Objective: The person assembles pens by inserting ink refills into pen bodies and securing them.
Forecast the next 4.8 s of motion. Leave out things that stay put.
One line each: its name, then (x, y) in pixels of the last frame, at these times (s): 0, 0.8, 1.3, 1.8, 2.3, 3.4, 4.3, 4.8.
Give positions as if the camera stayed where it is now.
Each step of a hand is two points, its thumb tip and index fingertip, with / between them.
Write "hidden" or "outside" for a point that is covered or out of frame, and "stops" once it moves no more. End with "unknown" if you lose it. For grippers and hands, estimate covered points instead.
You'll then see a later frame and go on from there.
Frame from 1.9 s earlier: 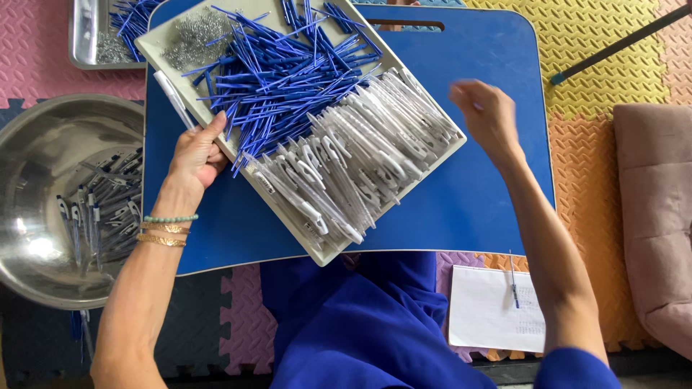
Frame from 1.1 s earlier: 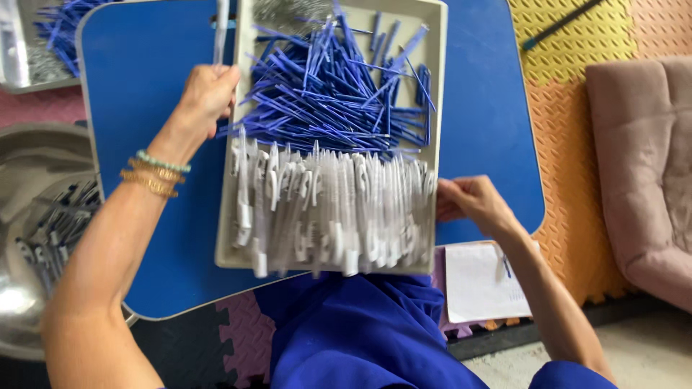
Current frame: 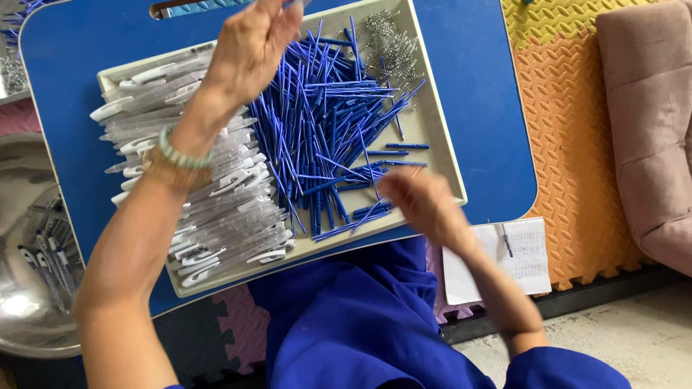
clear pen barrel with white clip: (292, 4) (362, 208) stops
thin blue ink refill: (387, 192) (457, 66) (464, 61) (462, 59) (441, 71) (442, 72) (413, 122) (422, 137)
small metal spring: hidden hidden (398, 76) (401, 83) (388, 95) (357, 114) (377, 137) (380, 162)
left hand: (295, 11)/outside (379, 87)/(383, 66) (394, 80)/(393, 71) (398, 89)/(397, 79) (384, 106)/(384, 96) (359, 120)/(358, 110) (374, 145)/(377, 126) (325, 182)/(326, 178)
right hand: (385, 188)/(384, 185) (435, 82)/(442, 72) (446, 65)/(448, 61) (443, 66)/(449, 59) (421, 78)/(427, 75) (434, 69)/(428, 78) (387, 129)/(384, 127) (403, 143)/(400, 142)

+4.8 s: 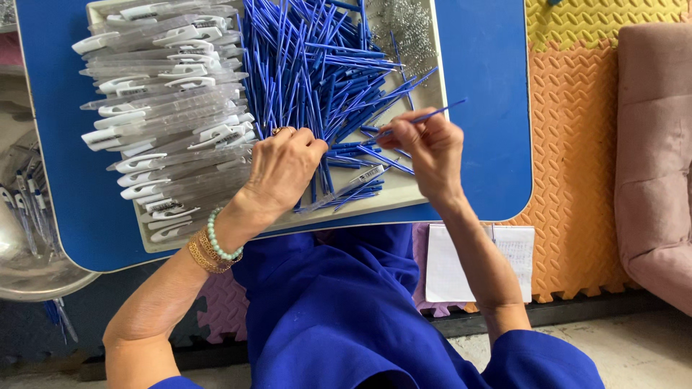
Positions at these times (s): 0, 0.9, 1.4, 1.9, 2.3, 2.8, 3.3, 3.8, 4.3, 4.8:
clear pen barrel with white clip: (345, 188) (344, 187) (344, 187) (343, 183) (323, 173) (305, 166) (298, 161) (295, 166) (297, 175) (290, 177)
thin blue ink refill: (416, 120) (429, 121) (444, 155) (443, 149) hidden hidden hidden hidden hidden hidden
dark blue pen plunger: hidden (372, 144) (372, 144) (372, 144) (389, 135) (399, 130) (323, 169) (352, 130) (336, 142) (326, 154)
small metal spring: (370, 142) (381, 138) (393, 170) (392, 167) hidden hidden hidden hidden hidden hidden
left hand: (313, 158)/(314, 154) (338, 202)/(335, 188) (340, 194)/(341, 183) (338, 191)/(340, 180) (324, 182)/(328, 166) (312, 172)/(315, 156) (310, 162)/(314, 136) (301, 169)/(314, 142) (316, 190)/(323, 159) (310, 185)/(314, 161)
right hand: (396, 124)/(393, 123) (411, 123)/(408, 120) (423, 156)/(422, 154) (413, 153)/(414, 149) (395, 171)/(385, 112) (419, 136)/(413, 121) (341, 170)/(333, 162) (373, 127)/(370, 119) (350, 137)/(343, 131) (331, 153)/(332, 144)

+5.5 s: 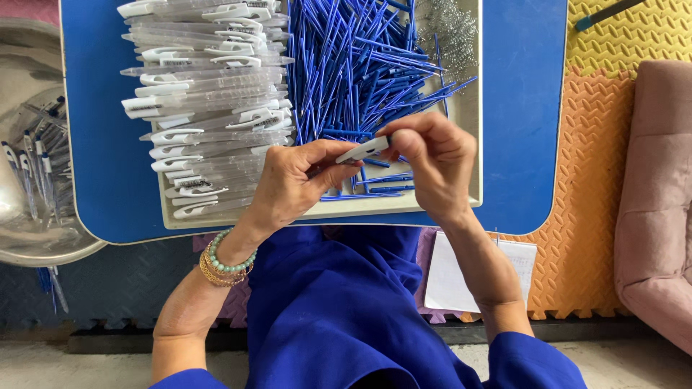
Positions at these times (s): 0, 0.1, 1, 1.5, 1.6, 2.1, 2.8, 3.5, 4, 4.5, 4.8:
clear pen barrel with white clip: (346, 158) (348, 158) (340, 159) (322, 158) (286, 152) hidden hidden hidden hidden hidden hidden
left hand: (357, 167)/(361, 149) (358, 172)/(361, 153) (353, 166)/(358, 147) (328, 171)/(332, 153) (277, 166)/(285, 190) (3, 182)/(30, 173) (353, 146)/(360, 130) (403, 119)/(397, 120) (378, 131)/(380, 136) (380, 112)/(380, 110) (379, 110)/(384, 98)
right hand: (396, 130)/(389, 128) (422, 124)/(415, 119) (386, 134)/(392, 123) (395, 143)/(385, 134) (434, 124)/(430, 107) (451, 102)/(451, 93) (455, 64)/(462, 69) (417, 122)/(419, 108) (432, 102)/(431, 101) (441, 106)/(420, 102) (426, 127)/(422, 119)

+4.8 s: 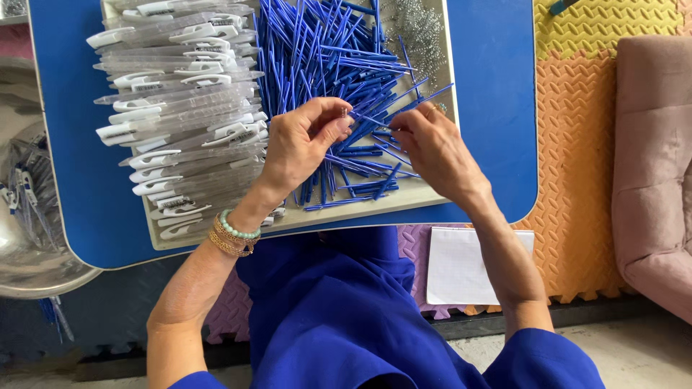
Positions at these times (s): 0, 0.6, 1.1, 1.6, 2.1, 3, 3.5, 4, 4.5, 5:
thin blue ink refill: (387, 128) (379, 141) (381, 144) (368, 141) (287, 127) (264, 138) hidden hidden hidden hidden
small metal spring: (348, 112) (338, 117) (344, 124) (344, 119) (256, 126) hidden hidden hidden hidden hidden
clear pen barrel with white clip: hidden hidden hidden hidden (218, 133) (212, 154) (243, 159) (280, 177) (275, 178) (281, 179)
dark blue pen plunger: hidden hidden hidden hidden hidden hidden hidden hidden (351, 105) (323, 132)
left hand: (348, 120)/(351, 108) (331, 106)/(330, 98) (335, 116)/(333, 109) (251, 139)/(250, 114) (231, 140)/(228, 123) (236, 148)/(234, 135) (250, 154)/(248, 120) (285, 158)/(294, 130) (284, 155)/(295, 131) (291, 158)/(303, 136)
right hand: (398, 132)/(393, 124) (399, 149)/(389, 142) (397, 146)/(388, 140) (385, 151)/(372, 138) (306, 128)/(294, 124) (287, 131)/(274, 132) (363, 94)/(352, 76) (332, 108)/(323, 89) (339, 113)/(343, 101) (338, 129)/(329, 123)

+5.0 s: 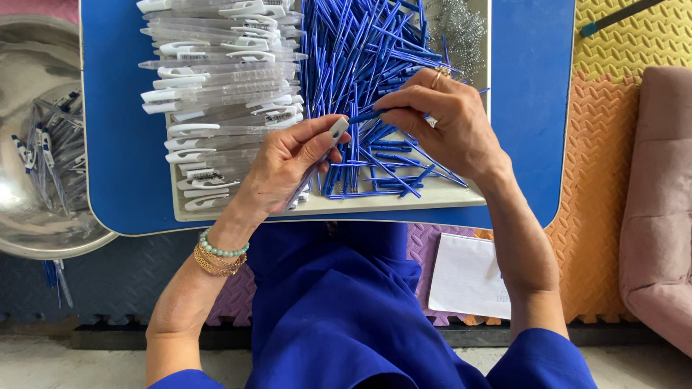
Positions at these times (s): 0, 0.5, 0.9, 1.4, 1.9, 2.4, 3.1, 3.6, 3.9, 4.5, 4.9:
clear pen barrel with white clip: (318, 159) (317, 160) (317, 164) (316, 164) (310, 166) (317, 172) (287, 176) (251, 188) (254, 190) (275, 193) (290, 190)
dark blue pen plunger: (370, 115) (370, 124) (372, 125) (370, 136) (355, 140) (360, 150) (345, 145) (299, 151) (298, 159) (315, 172) (323, 180)
left hand: (332, 139)/(344, 119) (336, 164)/(341, 127) (342, 169)/(350, 137) (339, 169)/(346, 139) (333, 170)/(333, 148) (340, 177)/(340, 152) (310, 181)/(308, 155) (279, 189)/(274, 166) (281, 191)/(278, 164) (304, 193)/(308, 165) (314, 193)/(311, 165)
right hand: (385, 113)/(377, 106) (375, 125)/(372, 118) (375, 124)/(364, 104) (369, 137)/(364, 125) (357, 146)/(353, 121) (359, 146)/(357, 140) (369, 127)/(366, 114) (319, 126)/(324, 112) (305, 143)/(318, 134) (318, 160)/(329, 155) (318, 190)/(316, 169)

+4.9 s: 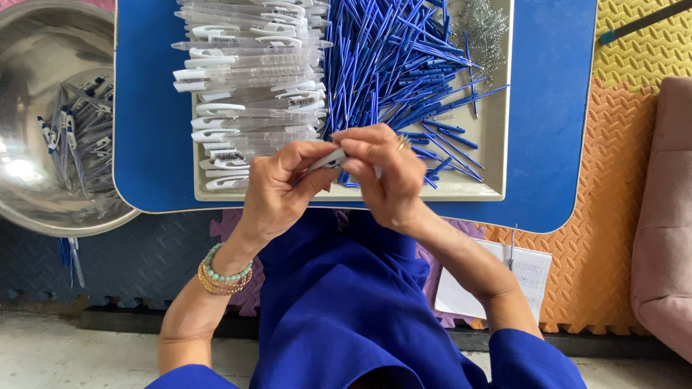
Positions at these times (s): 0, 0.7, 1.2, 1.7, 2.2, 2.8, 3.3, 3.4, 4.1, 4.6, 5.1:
clear pen barrel with white clip: (313, 168) (322, 173) (326, 177) (338, 181) (342, 194) (350, 192) (353, 189) (360, 190) (57, 196) hidden hidden
dark blue pen plunger: (349, 155) (370, 152) (379, 162) (386, 173) (404, 171) (403, 183) (401, 180) hidden hidden hidden hidden
thin blue ink refill: hidden hidden hidden hidden hidden (480, 99) (480, 99) (480, 99) (480, 99) (481, 103) (514, 140)
left hand: (336, 172)/(335, 144) (345, 177)/(356, 150) (347, 183)/(361, 158) (356, 194)/(373, 168) (356, 204)/(373, 175) (371, 203)/(385, 178) (372, 201)/(379, 176) (375, 202)/(381, 177) (45, 170)/(61, 160) (283, 113)/(288, 106) (364, 92)/(382, 89)
right hand: (344, 163)/(342, 144) (383, 146)/(381, 139) (375, 160)/(381, 155) (379, 171)/(382, 164) (432, 162)/(434, 154) (415, 178)/(417, 171) (410, 181)/(417, 174) (391, 197)/(390, 180) (485, 115)/(485, 100) (482, 107)/(475, 102) (508, 144)/(496, 126)

